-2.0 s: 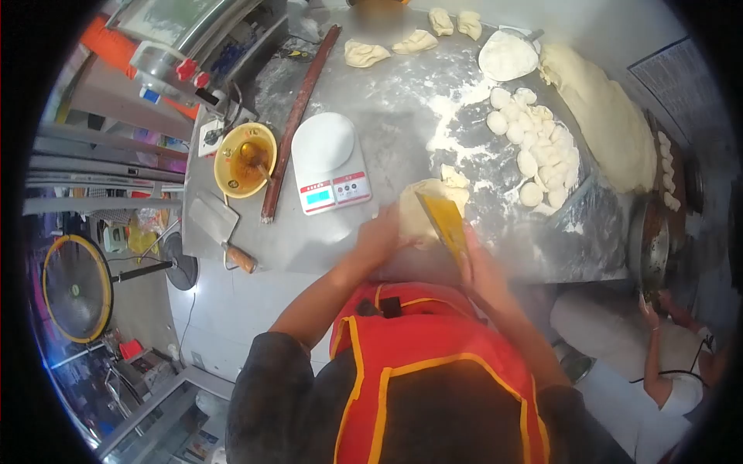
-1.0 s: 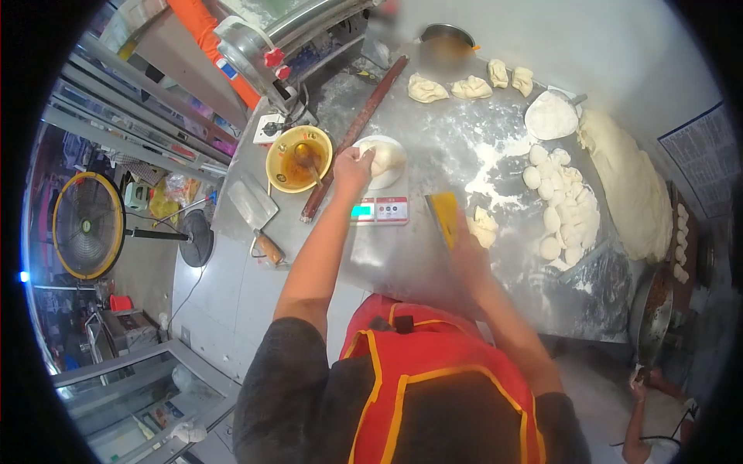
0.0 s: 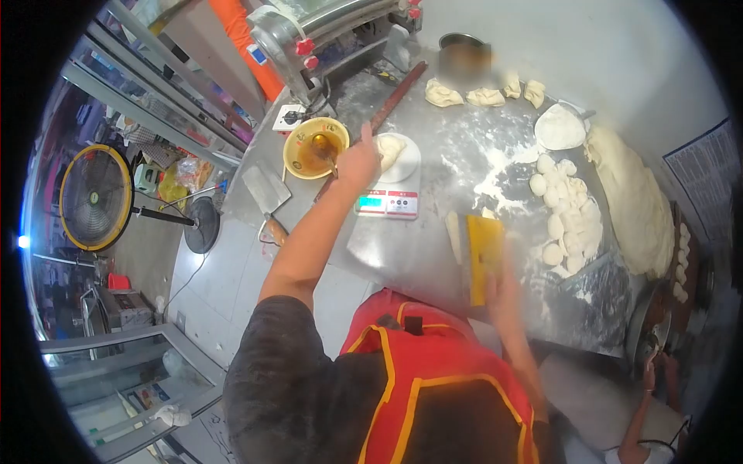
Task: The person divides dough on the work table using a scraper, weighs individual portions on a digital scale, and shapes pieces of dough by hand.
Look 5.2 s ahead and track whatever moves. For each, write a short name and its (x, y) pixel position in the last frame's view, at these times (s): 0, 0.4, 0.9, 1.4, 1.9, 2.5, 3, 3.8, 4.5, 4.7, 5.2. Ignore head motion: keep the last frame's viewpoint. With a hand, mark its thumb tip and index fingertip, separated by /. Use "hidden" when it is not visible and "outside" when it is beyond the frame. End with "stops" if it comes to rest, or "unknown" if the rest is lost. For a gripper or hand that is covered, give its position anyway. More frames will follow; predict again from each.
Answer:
yellow dough scraper: (483, 255) (488, 261) (478, 259) (505, 253) (478, 257) (458, 211) (459, 213) (474, 223) (446, 206) (457, 210) (508, 216)
dough portion: (390, 151) (390, 151) (390, 151) (389, 146) (381, 154) (384, 147) (388, 153) (383, 153) (383, 153) (388, 148) (456, 104)
dough portion: (455, 233) (455, 233) (455, 233) (455, 233) (457, 232) (490, 210) stops
left hand: (378, 153)/(367, 135) (349, 116)/(360, 140) (341, 118)/(353, 135) (385, 164)/(385, 152) (448, 228)/(448, 221) (395, 160)/(389, 155) (384, 136)/(376, 140) (359, 160)/(355, 156) (379, 166)/(357, 159) (387, 147)/(372, 147) (455, 102)/(447, 78)
right hand: (492, 278)/(506, 246) (497, 281)/(512, 251) (492, 276)/(506, 247) (514, 271)/(533, 242) (485, 271)/(503, 243) (460, 240)/(475, 204) (460, 244)/(475, 207) (486, 239)/(500, 203) (465, 226)/(474, 191) (472, 230)/(483, 199) (517, 238)/(536, 213)

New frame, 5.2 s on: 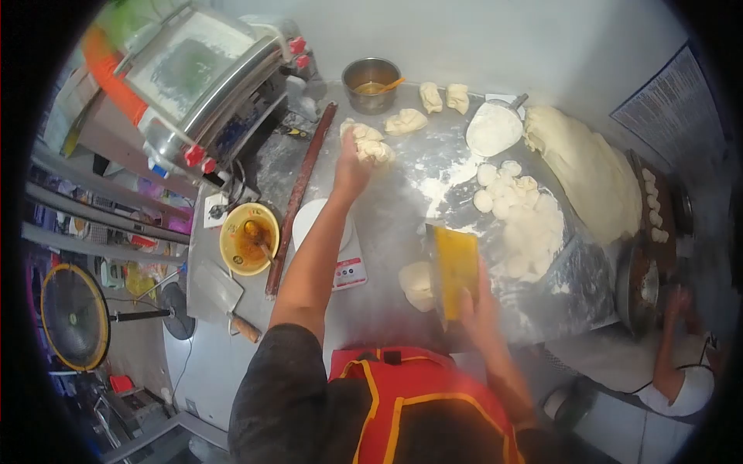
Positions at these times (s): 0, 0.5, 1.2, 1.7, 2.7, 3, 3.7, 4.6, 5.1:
yellow dough scraper: (454, 270) (485, 278) (487, 315) (474, 328) (467, 307) (447, 274) (519, 316) (532, 325) (533, 322)
dough portion: (373, 148) (396, 171) (390, 172) stops
dough portion: (418, 284) (418, 284) (452, 301) (453, 297) (437, 255) (420, 254) (468, 268) (481, 273) (492, 267)
left hand: (370, 152)/(354, 128) (409, 179)/(396, 155) (430, 315)/(430, 291) (440, 328)/(424, 291) (439, 272)/(423, 236) (411, 241)/(414, 238) (465, 252)/(455, 234) (496, 286)/(489, 257) (486, 277)/(485, 254)
right hand: (468, 290)/(483, 258) (497, 299)/(515, 270) (499, 330)/(515, 305) (479, 343)/(488, 332) (472, 318)/(485, 303) (456, 285)/(465, 265) (524, 333)/(541, 318) (535, 346)/(549, 333) (537, 342)/(549, 329)

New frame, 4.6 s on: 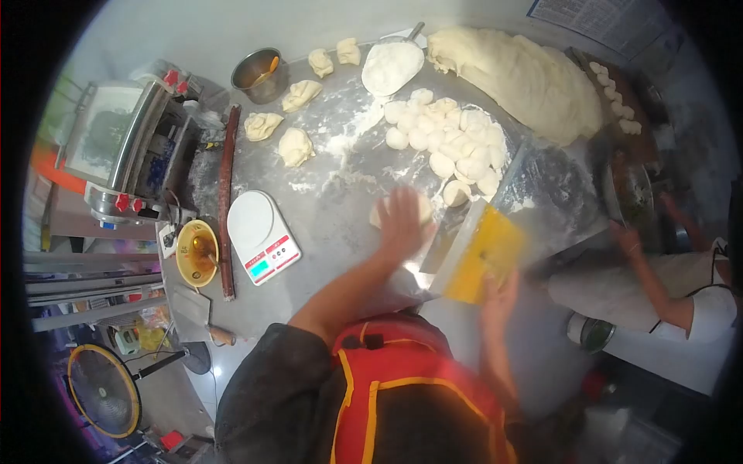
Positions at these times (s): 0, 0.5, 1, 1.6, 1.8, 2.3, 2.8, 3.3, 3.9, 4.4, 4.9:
yellow dough scraper: (481, 252) (480, 249) (467, 232) (395, 209) (390, 201) (391, 200) (403, 218) (411, 253) (386, 252) (359, 233) (347, 220)
dough portion: (402, 211) (420, 202) (403, 205) (388, 211) (385, 209) (249, 213) stops
small dough lump: hidden hidden hidden hidden hidden hidden hidden (376, 217) (360, 229) (360, 211) (360, 211)
left hand: (432, 221)/(411, 192) (420, 215)/(411, 191) (393, 219)/(392, 202) (391, 218)/(377, 202) (385, 214)/(372, 199) (237, 215)/(230, 211) (352, 248)/(348, 232) (389, 226)/(381, 210) (369, 234)/(354, 219) (357, 229)/(349, 221) (230, 207)/(228, 201)
right hand: (490, 275)/(506, 256) (490, 271)/(505, 253) (475, 255)/(495, 227) (409, 238)/(408, 196) (398, 228)/(400, 189) (405, 229)/(401, 190) (421, 235)/(417, 190) (427, 260)/(431, 223) (412, 269)/(403, 229) (383, 256)/(369, 221) (370, 246)/(355, 210)

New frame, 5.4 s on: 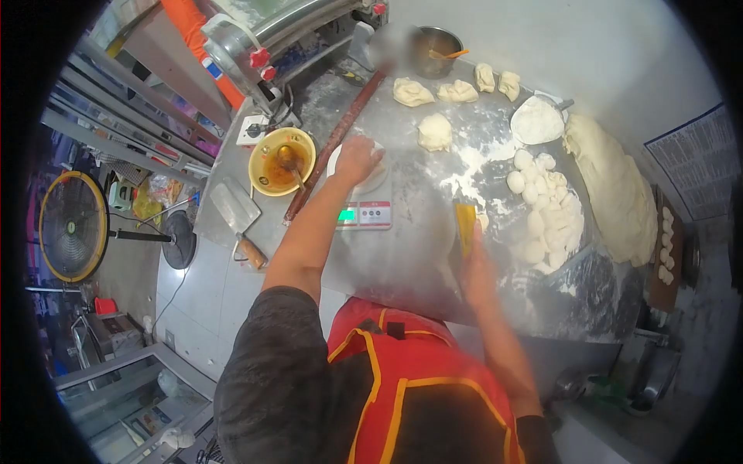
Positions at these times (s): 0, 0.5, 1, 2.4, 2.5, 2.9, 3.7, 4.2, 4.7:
yellow dough scraper: (466, 226) (503, 244) (505, 272) (512, 251) (514, 253) (603, 236) (641, 221) (622, 212) (608, 206)
dough portion: (371, 162) (361, 167) (367, 165) (475, 125) stops
left hand: (381, 152)/(369, 148) (352, 145)/(343, 130) (367, 175)/(365, 141) (482, 242)/(492, 221) (482, 240)/(490, 225) (486, 232)/(484, 220) (563, 218)/(567, 205) (608, 235)/(618, 226) (605, 244)/(608, 240)
right hand: (468, 258)/(481, 221) (508, 271)/(525, 237) (509, 284)/(527, 254) (507, 285)/(528, 262) (512, 284)/(532, 262) (603, 253)/(613, 244) (640, 240)/(644, 236) (631, 230)/(630, 221) (614, 224)/(614, 221)

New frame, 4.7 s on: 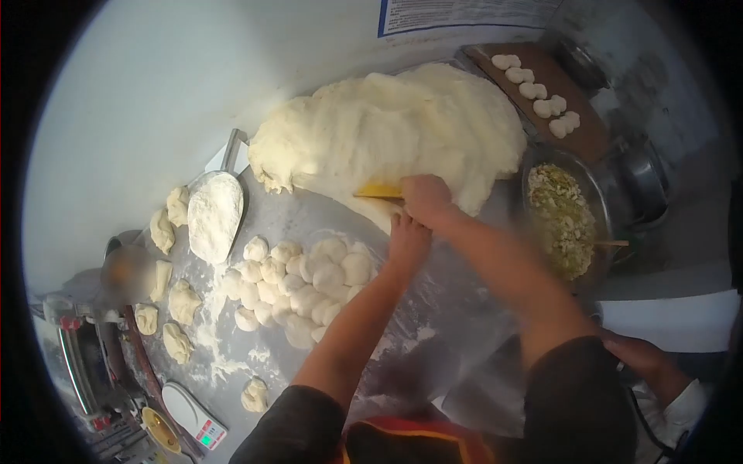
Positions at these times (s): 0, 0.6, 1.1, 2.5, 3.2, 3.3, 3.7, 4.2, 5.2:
yellow dough scraper: (380, 189) (430, 197) (469, 204) (300, 430) (272, 461) outside outside (231, 435) (232, 435)
dough portion: (383, 212) (413, 220) (415, 222) (241, 435) (266, 429) (262, 434) (259, 438) (260, 428) (177, 415)
left hand: (425, 232)/(427, 219) (430, 251)/(426, 230) (424, 241)/(430, 230) (229, 446)/(223, 418) (277, 449)/(261, 431) (274, 452)/(250, 438) (260, 450)/(241, 432) (266, 440)/(256, 431) (215, 444)/(204, 436)
right hand: (410, 200)/(409, 192) (461, 202)/(458, 196) (488, 234)/(489, 219) (353, 440)/(314, 411) outside/(267, 455) outside outside/(246, 463) (254, 447)/(226, 430) (258, 445)/(227, 432)

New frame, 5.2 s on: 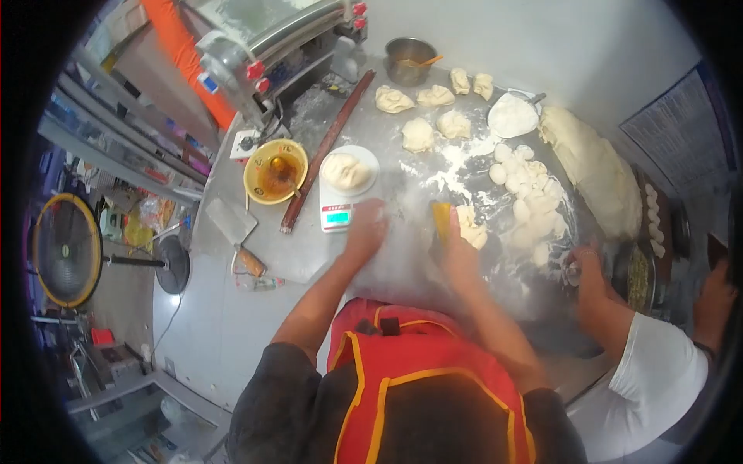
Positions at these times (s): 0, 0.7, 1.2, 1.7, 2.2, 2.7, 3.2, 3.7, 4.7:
yellow dough scraper: (441, 220) (484, 243) (499, 253) (511, 260) (514, 254) (464, 245) (428, 222) (429, 222) (388, 191)
dough portion: (346, 171) (346, 171) (352, 168) (386, 126) stops
dough portion: (474, 234) (451, 240) (457, 241) (457, 241) (467, 238) (428, 240) (414, 237) (354, 164) (345, 171)
left hand: (385, 219)/(382, 205) (438, 250)/(434, 232) (355, 181)/(344, 157) (391, 143)/(384, 129) (457, 252)/(456, 227) (422, 252)/(420, 222) (416, 240)/(409, 223) (355, 169)/(337, 147) (329, 179)/(321, 171)
right hand: (445, 248)/(457, 211) (493, 257)/(512, 219) (504, 271)/(525, 237) (515, 278)/(541, 246) (516, 273)/(540, 243) (472, 274)/(485, 238) (439, 252)/(437, 212) (439, 249)/(442, 209) (408, 206)/(408, 159)

